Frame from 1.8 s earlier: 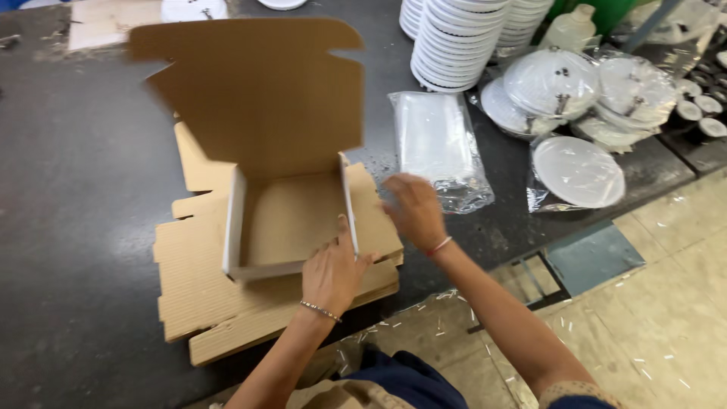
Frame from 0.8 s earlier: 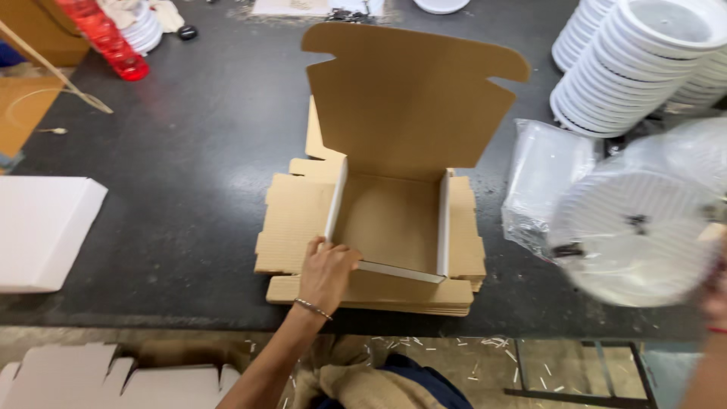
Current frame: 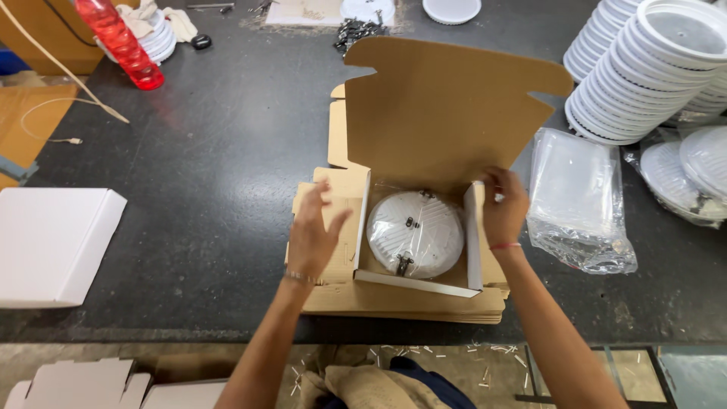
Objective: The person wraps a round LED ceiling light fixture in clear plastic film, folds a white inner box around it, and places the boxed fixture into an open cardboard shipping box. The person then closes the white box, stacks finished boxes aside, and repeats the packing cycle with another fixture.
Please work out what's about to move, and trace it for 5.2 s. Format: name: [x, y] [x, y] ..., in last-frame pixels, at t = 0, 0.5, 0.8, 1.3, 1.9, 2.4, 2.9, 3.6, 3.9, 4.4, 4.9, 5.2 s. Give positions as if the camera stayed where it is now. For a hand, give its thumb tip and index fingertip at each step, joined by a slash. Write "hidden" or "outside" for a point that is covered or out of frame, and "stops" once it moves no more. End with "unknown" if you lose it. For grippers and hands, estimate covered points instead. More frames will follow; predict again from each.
white folding cardboard box: [420, 202] [422, 204] [422, 207] [415, 245] [421, 222] [432, 142] [434, 141] [438, 140] [437, 141] [436, 138] [431, 141] [430, 143]
left hand: [350, 212]/[326, 181] [366, 118]/[356, 112] [379, 168]/[374, 122] [359, 290]/[369, 246] [363, 261]/[360, 201] [385, 107]/[371, 97] [380, 71]/[370, 76] [385, 71]/[377, 73] [385, 69]/[377, 74] [387, 68]/[378, 73] [374, 116]/[376, 101] [378, 156]/[372, 108]
right hand: [487, 173]/[489, 167] [507, 141]/[524, 138] [495, 192]/[504, 158] [468, 306]/[466, 255] [485, 271]/[491, 227] [505, 115]/[516, 110] [528, 101]/[526, 93] [522, 108]/[521, 97] [522, 110]/[524, 87] [523, 110]/[520, 93] [513, 136]/[509, 110] [511, 145]/[514, 125]

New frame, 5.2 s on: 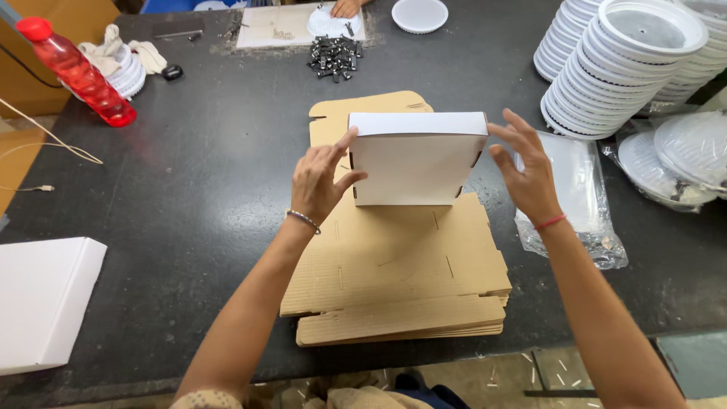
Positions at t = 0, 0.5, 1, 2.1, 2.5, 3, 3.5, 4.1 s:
white folding cardboard box: [415, 159] [418, 159] [429, 212] outside outside outside [25, 290] [51, 285]
left hand: [364, 176]/[353, 130] [345, 166]/[354, 122] [319, 260]/[355, 216] outside [8, 331]/outside [62, 327]/outside [52, 330]/outside [297, 286]/[275, 273]
right hand: [495, 154]/[495, 134] [459, 205]/[467, 198] [508, 197]/[467, 210] [363, 276]/[353, 270] [354, 289]/[345, 286] [413, 268]/[404, 269] [395, 265]/[389, 239] [499, 267]/[509, 256]

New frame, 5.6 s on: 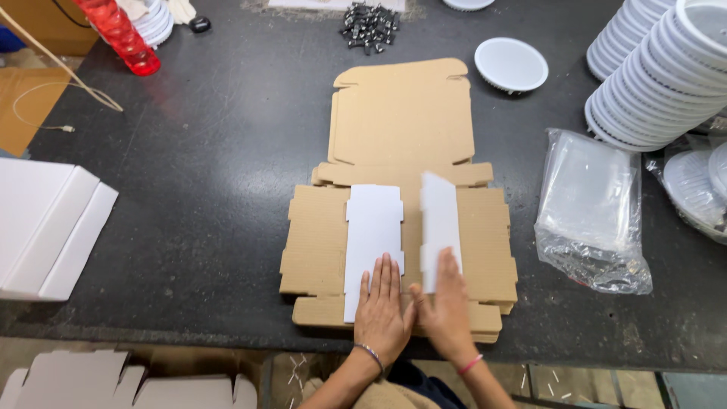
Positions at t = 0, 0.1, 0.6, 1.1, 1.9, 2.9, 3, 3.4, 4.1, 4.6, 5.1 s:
white folding cardboard box: [401, 210] [402, 208] [407, 212] [411, 215] [415, 219] [415, 212] [417, 216] [417, 223] [418, 198] [423, 196] [425, 204]
left hand: [411, 299]/[390, 261] [409, 297]/[392, 261] [358, 173]/[339, 181] [377, 197]/[372, 175] [375, 161]/[373, 175] [350, 354]/[339, 334] [384, 364]/[375, 337] [386, 319]/[384, 289] [332, 149]/[349, 150] [354, 150]/[376, 165] [375, 180]/[361, 164]
right hand: [416, 288]/[444, 255] [401, 292]/[428, 257] [474, 181]/[454, 190] [453, 204]/[469, 178] [470, 171]/[458, 190] [507, 340]/[499, 330] [462, 349]/[464, 335] [442, 353]/[448, 334] [432, 291]/[432, 285] [432, 291]/[432, 284] [419, 297]/[408, 281]

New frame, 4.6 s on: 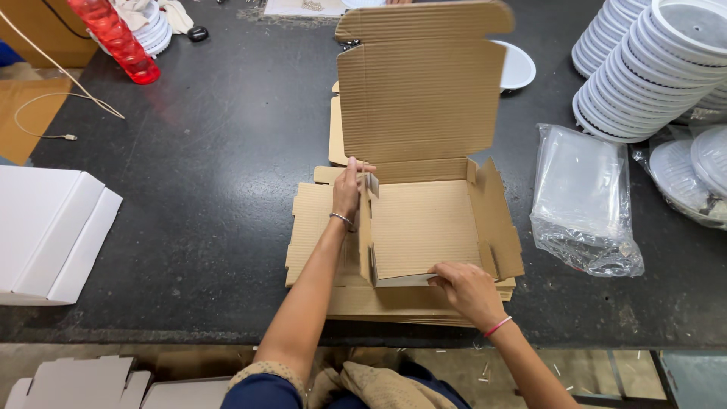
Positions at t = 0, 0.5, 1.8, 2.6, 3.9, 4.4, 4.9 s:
white folding cardboard box: [424, 187] [428, 195] [441, 192] [441, 192] [440, 199] [433, 203] [432, 203]
left hand: [355, 147]/[377, 161] [377, 175]/[361, 162] [420, 274]/[410, 259] [426, 254]/[414, 245] [420, 276]/[409, 277] [410, 248]/[404, 225] [430, 263]/[413, 261]
right hand: [435, 281]/[434, 275] [422, 287]/[412, 272] [466, 270]/[456, 256] [432, 262]/[449, 258] [488, 261]/[465, 253] [472, 241]/[446, 224] [438, 265]/[446, 249]

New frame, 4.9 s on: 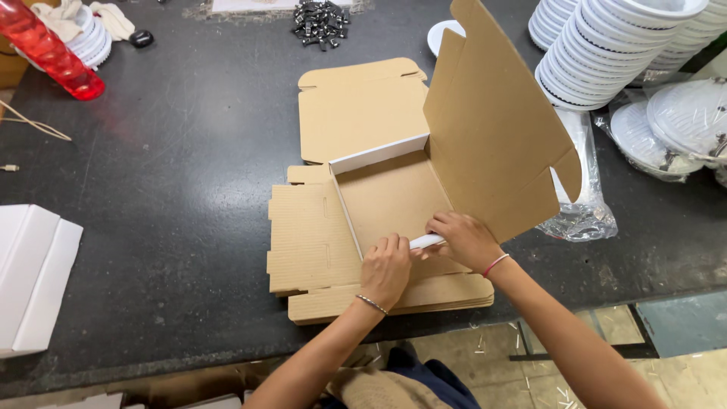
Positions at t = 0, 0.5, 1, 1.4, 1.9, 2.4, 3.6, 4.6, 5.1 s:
white folding cardboard box: [415, 191] [399, 187] [370, 192] [389, 196] [398, 181] [398, 181] [413, 210] [405, 154] [403, 141]
round LED fixture in plastic wrap: [693, 118] [693, 118] outside [726, 119] [544, 216] [407, 196] hidden hidden hidden
left hand: [420, 251]/[403, 251] [429, 250]/[415, 246] [441, 275]/[426, 224] [459, 258]/[430, 217] [363, 218]/[344, 199] [309, 211]/[297, 197] [340, 219]/[358, 212] [353, 159]/[302, 118] [330, 107]/[328, 101]
right hand: [427, 252]/[434, 235] [427, 240]/[435, 216] [664, 160]/[694, 131] [689, 166]/[703, 140] [599, 229]/[573, 194] [427, 251]/[418, 227] [488, 196]/[469, 184] [483, 136]/[481, 113] [488, 93]/[481, 84]

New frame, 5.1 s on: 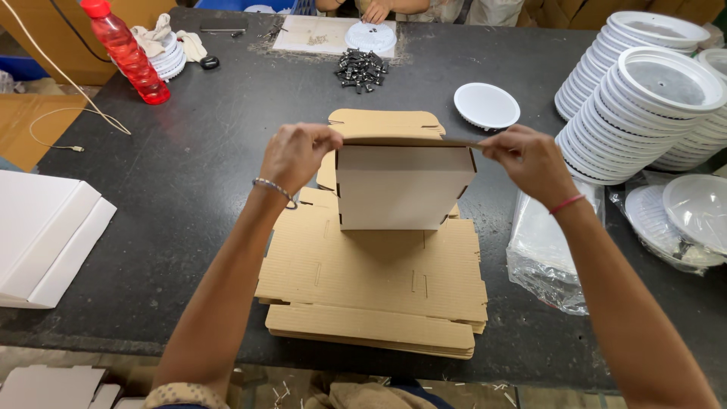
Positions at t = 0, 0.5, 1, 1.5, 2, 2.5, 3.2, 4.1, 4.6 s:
white folding cardboard box: [403, 182] [404, 180] [405, 180] [400, 184] [400, 187] [402, 184] [387, 243] [162, 206] outside
left hand: [339, 141]/[339, 136] [345, 129]/[343, 130] [344, 135]/[341, 132] [343, 197]/[339, 157] [328, 189]/[339, 154] [334, 186]/[336, 146] [355, 258]/[357, 252] [81, 251]/[92, 259] outside
right hand: [487, 152]/[482, 143] [485, 148]/[482, 137] [484, 152]/[478, 133] [458, 179]/[467, 163] [461, 173]/[470, 164] [459, 172]/[467, 158] [465, 224]/[444, 231] [410, 273]/[411, 245] [407, 299]/[414, 291]

